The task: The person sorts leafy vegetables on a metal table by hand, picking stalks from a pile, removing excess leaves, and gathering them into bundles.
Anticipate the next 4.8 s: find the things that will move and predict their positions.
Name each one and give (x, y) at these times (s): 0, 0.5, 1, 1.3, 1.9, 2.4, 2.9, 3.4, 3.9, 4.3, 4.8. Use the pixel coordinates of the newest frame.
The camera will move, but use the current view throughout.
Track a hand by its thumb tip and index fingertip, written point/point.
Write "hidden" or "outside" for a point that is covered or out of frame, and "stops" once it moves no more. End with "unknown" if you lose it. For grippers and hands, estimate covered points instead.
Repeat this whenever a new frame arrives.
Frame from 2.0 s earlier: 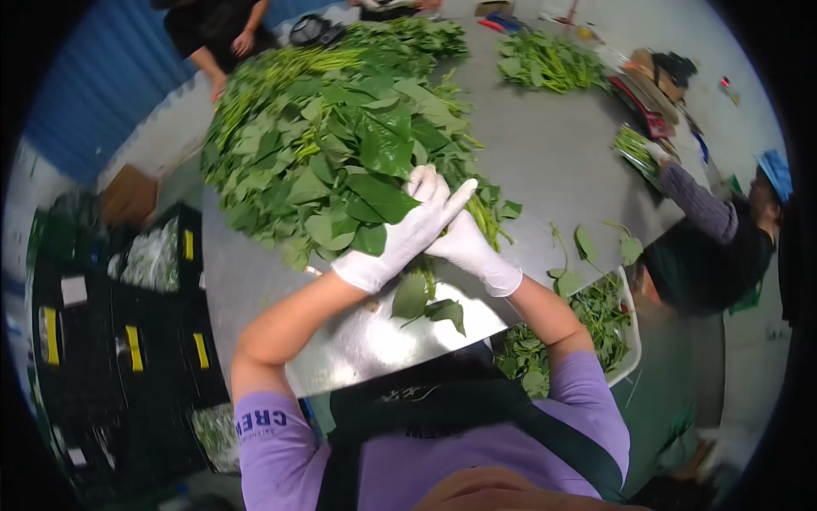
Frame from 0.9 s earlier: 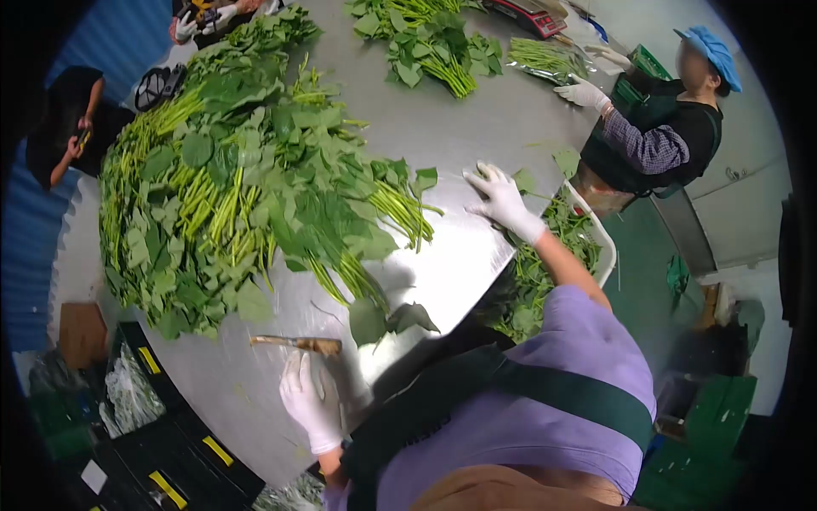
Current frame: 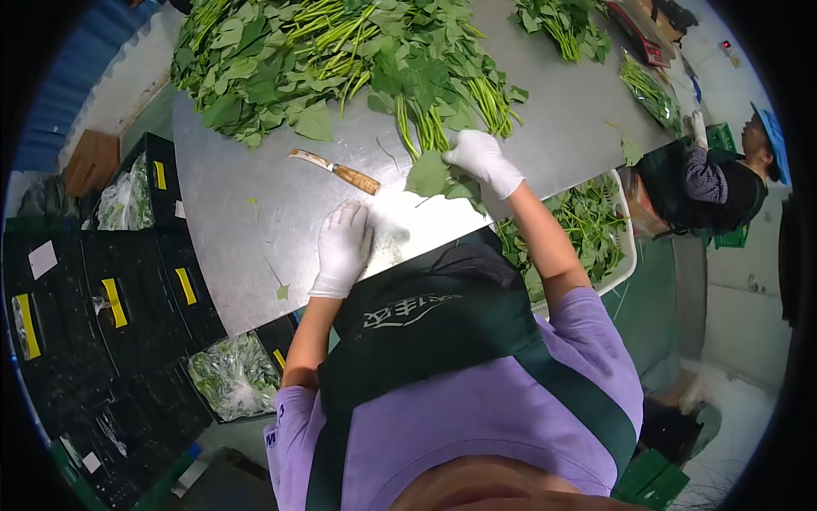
bundle of leafy stalks: hidden (542, 90) (392, 86) (408, 91) (393, 88) (250, 105) (264, 133) (325, 129) (334, 111) (195, 152) (233, 171)
left hand: (370, 227)/(366, 207) (382, 201)/(383, 185) (378, 120)/(386, 113) (398, 132)/(397, 120) (416, 130)/(415, 115) (298, 116)/(291, 103) (317, 158)/(316, 143) (370, 130)/(366, 116) (390, 155)/(393, 144) (248, 145)/(248, 135) (299, 155)/(311, 143)
right hand: (446, 153)/(456, 155) (477, 128)/(463, 128) (411, 168)/(406, 179) (410, 166)/(396, 152) (460, 144)/(448, 144) (621, 197)/(577, 167) (458, 103)/(466, 103) (424, 152)/(425, 147) (404, 170)/(394, 176) (598, 160)/(579, 137) (442, 140)/(437, 140)

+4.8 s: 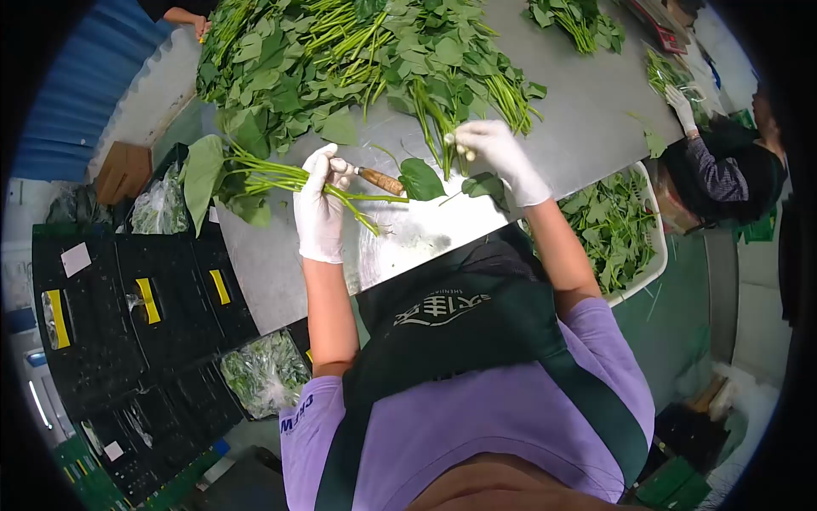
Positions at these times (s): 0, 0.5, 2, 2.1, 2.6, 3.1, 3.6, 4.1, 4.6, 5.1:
bundle of leafy stalks: (259, 175) (331, 149) (254, 179) (283, 162) (262, 187) (306, 160) (318, 151) (235, 178) (318, 151) (282, 154)
left hand: (320, 158)/(331, 147) (383, 158)/(395, 150) (306, 168)/(313, 152) (342, 166)/(349, 156) (324, 179)/(328, 172) (364, 158)/(372, 147) (380, 157)/(376, 151) (285, 153)/(287, 144) (377, 163)/(380, 157) (298, 166)/(309, 163)
right hand: (459, 138)/(455, 139) (432, 217)/(435, 209) (511, 124)/(500, 118) (447, 142)/(448, 135) (463, 114)/(449, 117) (412, 188)/(402, 195) (430, 171)/(421, 171) (686, 193)/(677, 154) (418, 182)/(418, 181) (463, 148)/(472, 150)

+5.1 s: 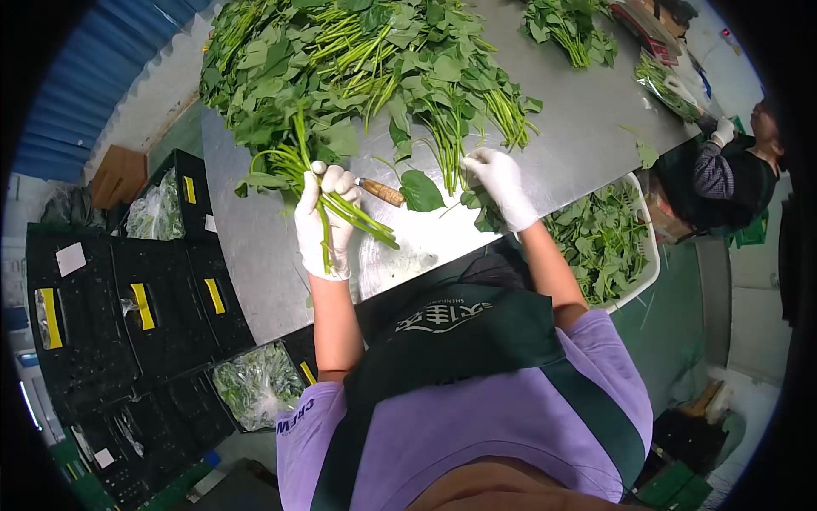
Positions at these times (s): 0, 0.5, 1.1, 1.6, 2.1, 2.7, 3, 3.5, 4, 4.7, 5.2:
bundle of leafy stalks: (291, 160) (303, 168) (349, 141) (278, 153) (316, 164) (283, 170) (280, 170) (269, 190) (313, 165) (330, 158) (313, 154)
left hand: (306, 172)/(318, 170) (337, 175)/(353, 179) (400, 167)/(407, 157) (318, 164)/(321, 156) (350, 182)/(365, 177) (331, 178)/(340, 173) (312, 185)/(313, 166) (309, 192)/(317, 184) (371, 170)/(376, 156) (388, 175)/(384, 163) (364, 173)/(366, 163)
right hand: (463, 161)/(472, 162) (491, 125)/(479, 123) (429, 192)/(415, 202) (567, 145)/(551, 127) (452, 160)/(462, 155) (487, 162)/(475, 159) (460, 167)/(467, 166) (478, 133)/(470, 134) (424, 180)/(431, 178) (422, 187)/(415, 189) (481, 173)/(466, 173)

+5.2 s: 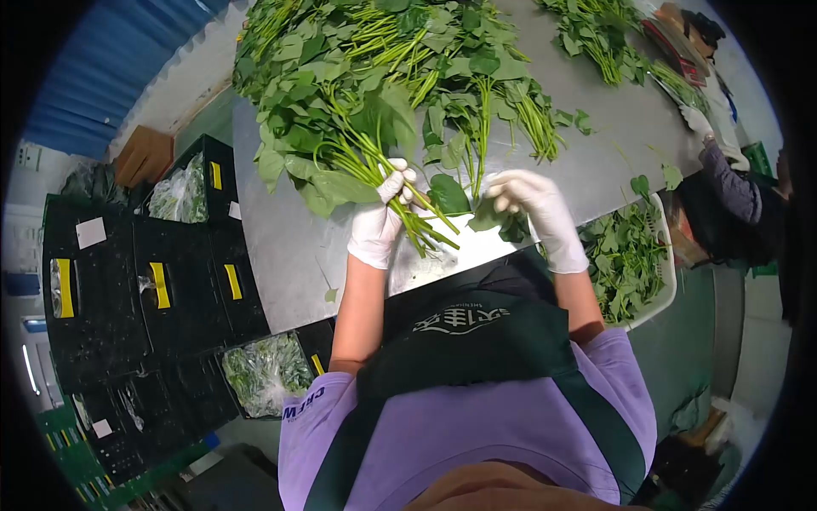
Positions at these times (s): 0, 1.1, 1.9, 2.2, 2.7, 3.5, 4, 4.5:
bundle of leafy stalks: (347, 151) (371, 149) (317, 159) (305, 176) (364, 138) (366, 133) (320, 146) (330, 163)
left hand: (396, 174)/(399, 164) (432, 191)/(427, 176) (360, 168)/(365, 160) (362, 183)/(361, 172) (422, 157)/(418, 146) (419, 166)/(417, 163) (373, 163)/(373, 160) (383, 175)/(382, 170)
right hand: (510, 184)/(495, 182) (423, 172)/(434, 167) (494, 158)/(495, 165) (494, 139)/(496, 142) (450, 174)/(465, 170) (505, 162)/(490, 164) (479, 171)/(487, 168) (504, 138)/(487, 136)

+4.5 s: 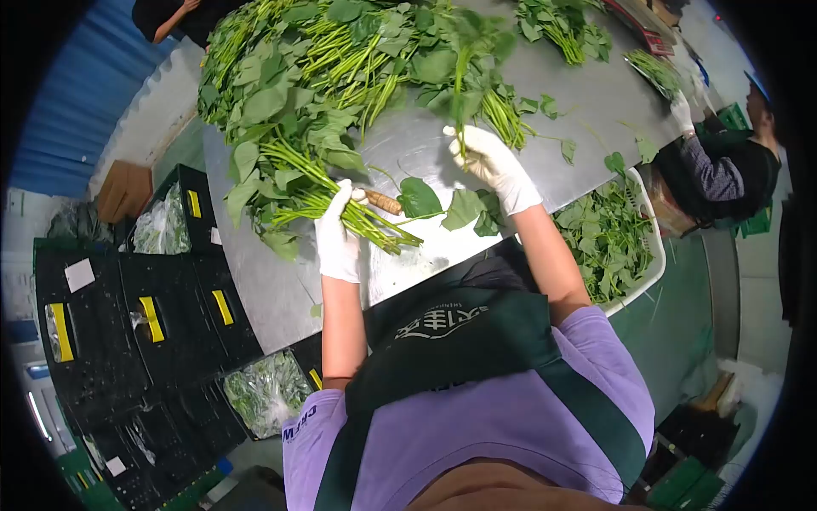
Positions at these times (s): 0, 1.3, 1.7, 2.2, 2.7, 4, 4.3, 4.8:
bundle of leafy stalks: (294, 183) (362, 144) (305, 161) (301, 156) (279, 170) (288, 202) (286, 202) (317, 159)
handful of leafy stalks: (499, 109) (499, 109) (499, 109) (488, 95) (509, 68) (448, 108) (461, 115) (461, 115)
left hand: (347, 188)/(346, 183) (427, 177)/(416, 168) (367, 173)/(354, 167) (338, 186)/(344, 178) (322, 198)/(326, 195) (338, 210)/(345, 203) (338, 209)/(344, 202) (380, 171)/(382, 160)
right hand: (464, 135)/(447, 135) (477, 160)/(460, 156) (523, 152)/(515, 140) (498, 129)/(515, 104) (532, 93)/(516, 85) (440, 141)/(449, 138) (473, 107)/(470, 107) (426, 173)/(431, 166)

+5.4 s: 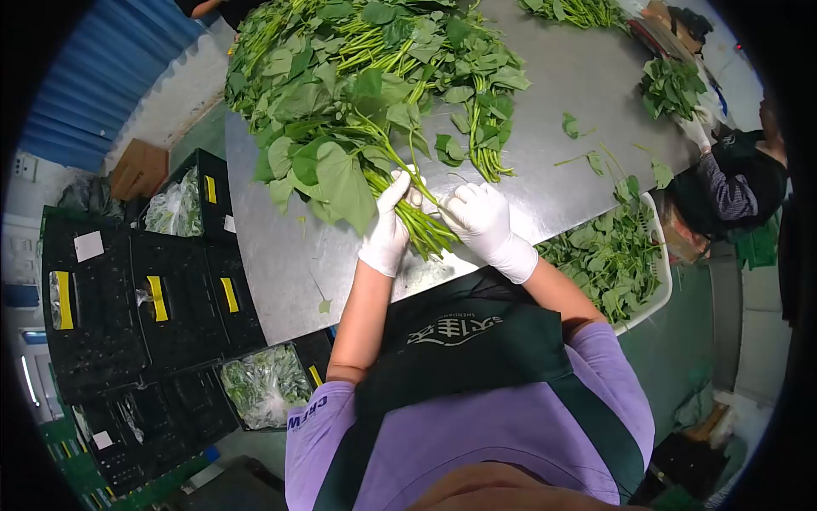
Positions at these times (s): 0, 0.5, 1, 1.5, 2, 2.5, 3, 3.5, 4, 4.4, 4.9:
bundle of leafy stalks: (351, 156) (363, 148) (311, 144) (347, 157) (299, 180) (272, 208) (296, 174) (332, 125) (375, 131) (359, 130) (299, 141)
handful of leafy stalks: (486, 125) (486, 125) (486, 125) (486, 125) (486, 125) (502, 116) stops
left hand: (399, 173)/(409, 173) (433, 190)/(430, 184) (366, 158)/(368, 153) (408, 178)/(409, 172) (348, 186)/(352, 180) (326, 202)/(326, 195) (354, 179)/(354, 173) (399, 145)/(396, 135) (416, 161)/(418, 150) (416, 160)/(414, 147) (347, 141)/(355, 137)
right hand: (445, 213)/(444, 204) (436, 185)/(431, 182) (608, 165)/(571, 153) (487, 195)/(482, 195) (479, 173)/(494, 167) (539, 124)/(534, 119) (462, 171)/(474, 166) (450, 199)/(459, 194) (429, 196)/(423, 166) (451, 168)/(442, 163) (655, 208)/(634, 181)

